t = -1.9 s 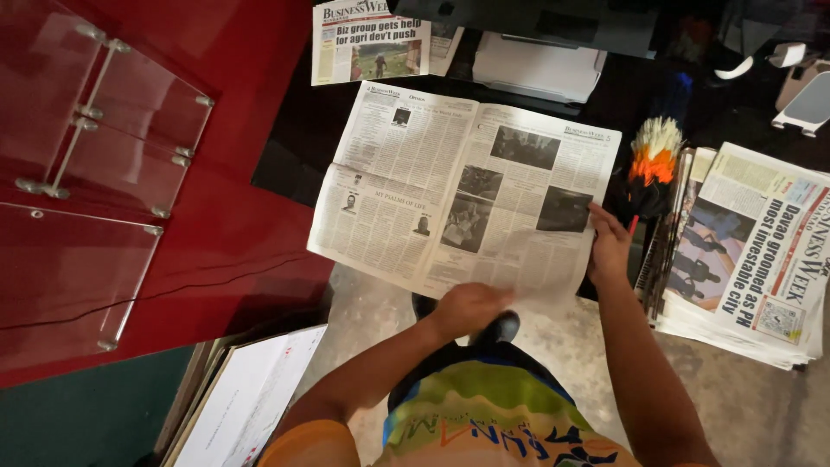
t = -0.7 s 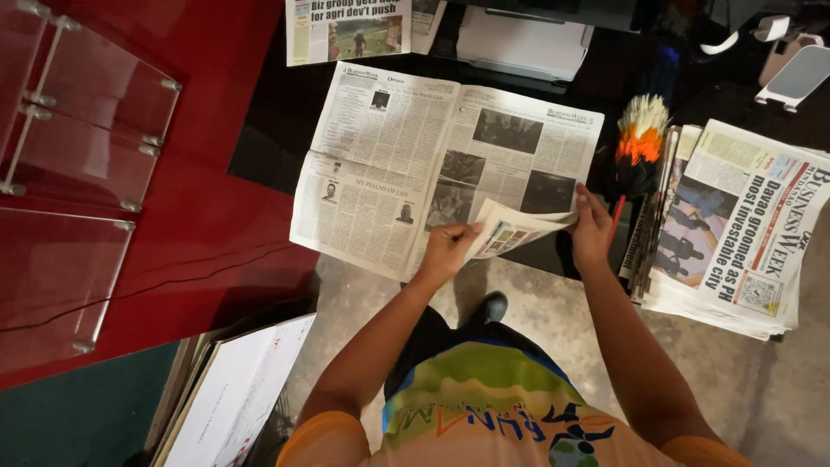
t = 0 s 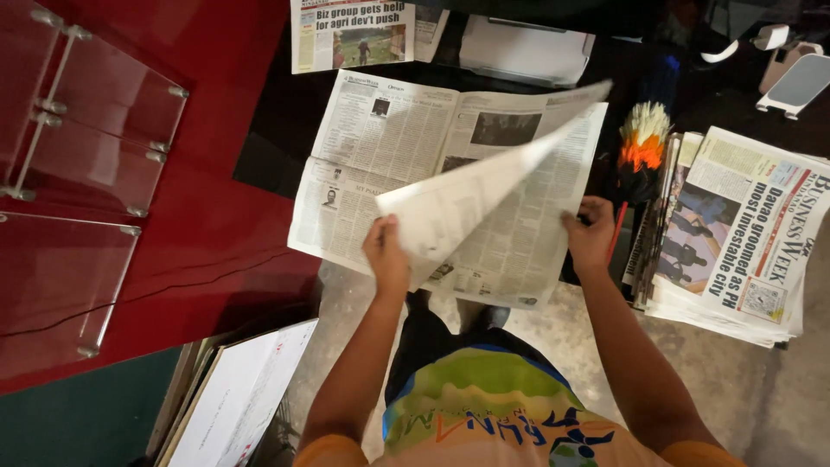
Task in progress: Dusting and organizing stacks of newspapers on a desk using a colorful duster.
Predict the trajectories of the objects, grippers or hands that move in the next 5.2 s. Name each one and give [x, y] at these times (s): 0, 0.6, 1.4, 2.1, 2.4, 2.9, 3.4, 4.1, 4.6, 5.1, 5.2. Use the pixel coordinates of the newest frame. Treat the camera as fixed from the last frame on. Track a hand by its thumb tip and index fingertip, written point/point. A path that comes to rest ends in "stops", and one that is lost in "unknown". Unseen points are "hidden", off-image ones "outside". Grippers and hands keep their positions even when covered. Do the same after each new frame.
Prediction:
BusinessWeek newspaper with Nutrition Month headline: [447, 192] [441, 187] [444, 180] [442, 175] [442, 171] [435, 160] stops
left hand: [393, 221]/[401, 223] [297, 252]/[303, 246] [351, 224]/[324, 208] [458, 163]/[452, 125] [467, 150]/[460, 110] [473, 132]/[477, 91] [483, 133]/[481, 89] [467, 161]/[477, 120] [469, 162]/[476, 117] [457, 191]/[459, 147] [456, 198]/[458, 154]
right hand: [564, 213]/[581, 202] [580, 217]/[583, 192] [511, 201]/[520, 168] [444, 198]/[458, 161] [417, 229]/[433, 190] [415, 226]/[439, 192] [413, 226]/[442, 194] [411, 195]/[449, 168] [401, 256]/[436, 226] [534, 240]/[559, 229] [586, 234]/[618, 226]

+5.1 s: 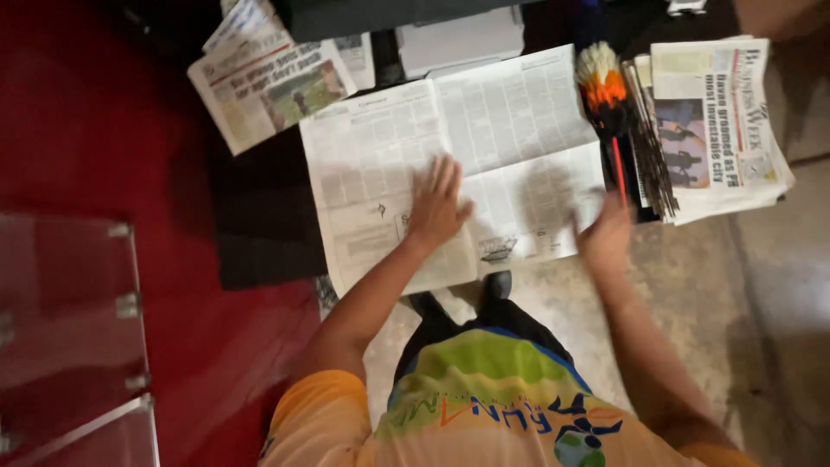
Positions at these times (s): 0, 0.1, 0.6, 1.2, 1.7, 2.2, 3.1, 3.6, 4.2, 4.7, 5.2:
colorful duster with red handle: [604, 93] [607, 93] [571, 81] [405, 188] [313, 206] [320, 188] [345, 253] [366, 291] [319, 296] [300, 265] [312, 233]
left hand: [475, 201]/[456, 161] [477, 208]/[458, 167] [498, 215]/[478, 187] [402, 252]/[399, 237] [339, 263]/[339, 257] [341, 245]/[334, 227] [390, 312]/[390, 301] [385, 346]/[388, 336] [358, 342]/[361, 335] [338, 319]/[333, 302] [338, 290]/[329, 276]
right hand: [573, 211]/[592, 190] [613, 183]/[640, 162] [590, 174]/[582, 180] [452, 205]/[445, 176] [446, 206]/[438, 177] [449, 206]/[435, 181] [450, 204]/[433, 181] [448, 199]/[433, 179] [451, 198]/[436, 176] [450, 202]/[437, 179] [450, 209]/[442, 179]

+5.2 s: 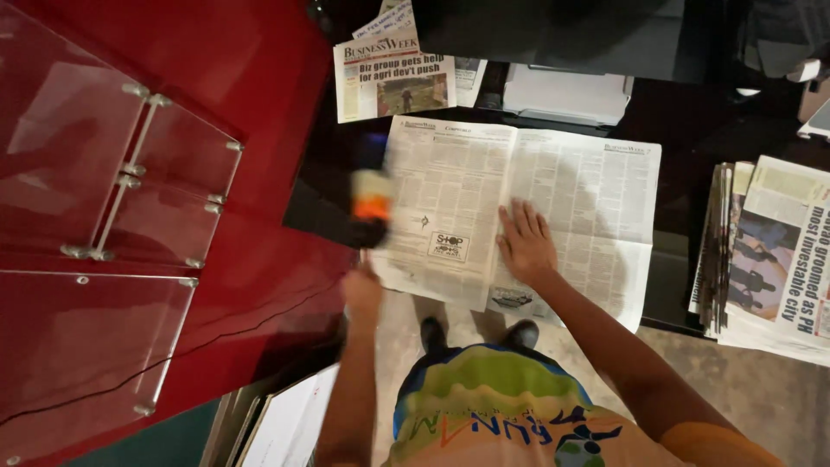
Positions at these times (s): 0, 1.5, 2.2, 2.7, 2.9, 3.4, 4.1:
colorful duster with red handle: [371, 208] [465, 194] [447, 188] [449, 167] [447, 167] [341, 194] [453, 242]
left hand: [370, 267]/[367, 251] [433, 247]/[436, 231] [418, 242]/[421, 238] [427, 221]/[434, 206] [415, 219]/[421, 203] [352, 252]/[353, 239] [408, 296]/[414, 280]

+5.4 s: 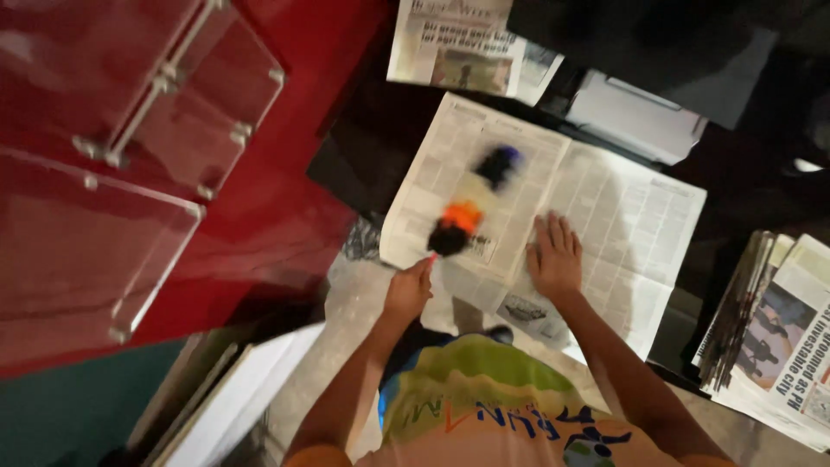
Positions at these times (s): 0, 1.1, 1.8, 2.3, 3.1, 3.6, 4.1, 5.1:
colorful duster with red handle: [462, 215] [580, 216] [677, 279] [681, 334] [541, 321] [567, 308] [583, 282] [624, 244]
left hand: [430, 276]/[437, 260] [475, 213]/[477, 177] [474, 213]/[478, 176] [475, 213]/[475, 177] [474, 211]/[475, 176] [475, 213]/[476, 177] [471, 221]/[478, 186] [469, 220]/[476, 185]
right hand: [530, 245]/[541, 216] [585, 274]/[591, 255] [649, 321]/[647, 317] [640, 374]/[640, 364] [533, 372]/[537, 361] [569, 368]/[573, 357] [592, 343]/[592, 336] [611, 297]/[613, 288]

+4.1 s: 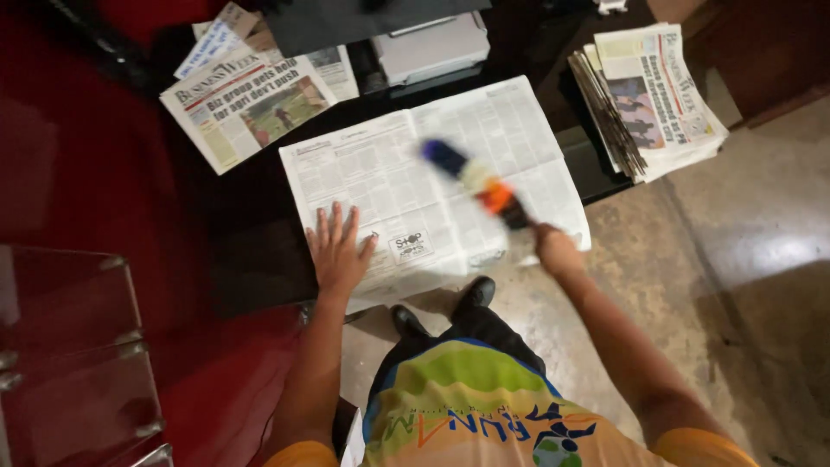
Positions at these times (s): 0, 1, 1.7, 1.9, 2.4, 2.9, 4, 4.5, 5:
colorful duster with red handle: [494, 196] [496, 141] [580, 154] [481, 222] [487, 237] [519, 229] [535, 130] [560, 115] [561, 62]
left hand: [375, 238]/[353, 208] [373, 239]/[352, 209] [374, 238]/[350, 208] [372, 234]/[347, 206] [374, 235]/[350, 206] [375, 236]/[349, 208] [370, 240]/[350, 209] [371, 241]/[350, 211] [565, 255]/[584, 237]
right hand: [540, 232]/[536, 226] [523, 186]/[518, 178] [590, 205]/[587, 193] [533, 260]/[528, 249] [530, 287]/[524, 275] [552, 278]/[547, 271] [555, 177]/[557, 182] [574, 155]/[575, 154] [588, 124]/[584, 103]

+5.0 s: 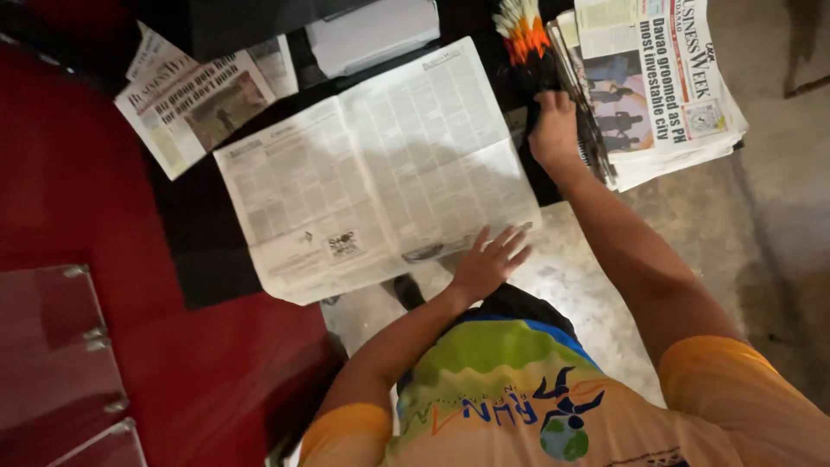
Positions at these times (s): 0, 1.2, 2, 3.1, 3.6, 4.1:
BusinessWeek newspaper with Nutrition Month headline: [376, 179] [392, 186] [402, 178] [339, 223] [356, 210] [371, 200]
left hand: [508, 262]/[526, 245] [543, 227]/[551, 211] [540, 227]/[535, 224] [292, 331]/[292, 325] [290, 307]/[267, 306] [332, 284]/[329, 287]
right hand: [545, 118]/[539, 94] [547, 151]/[546, 131] [560, 144]/[557, 130] [390, 215]/[400, 190] [385, 185]/[387, 176] [404, 158]/[405, 158]

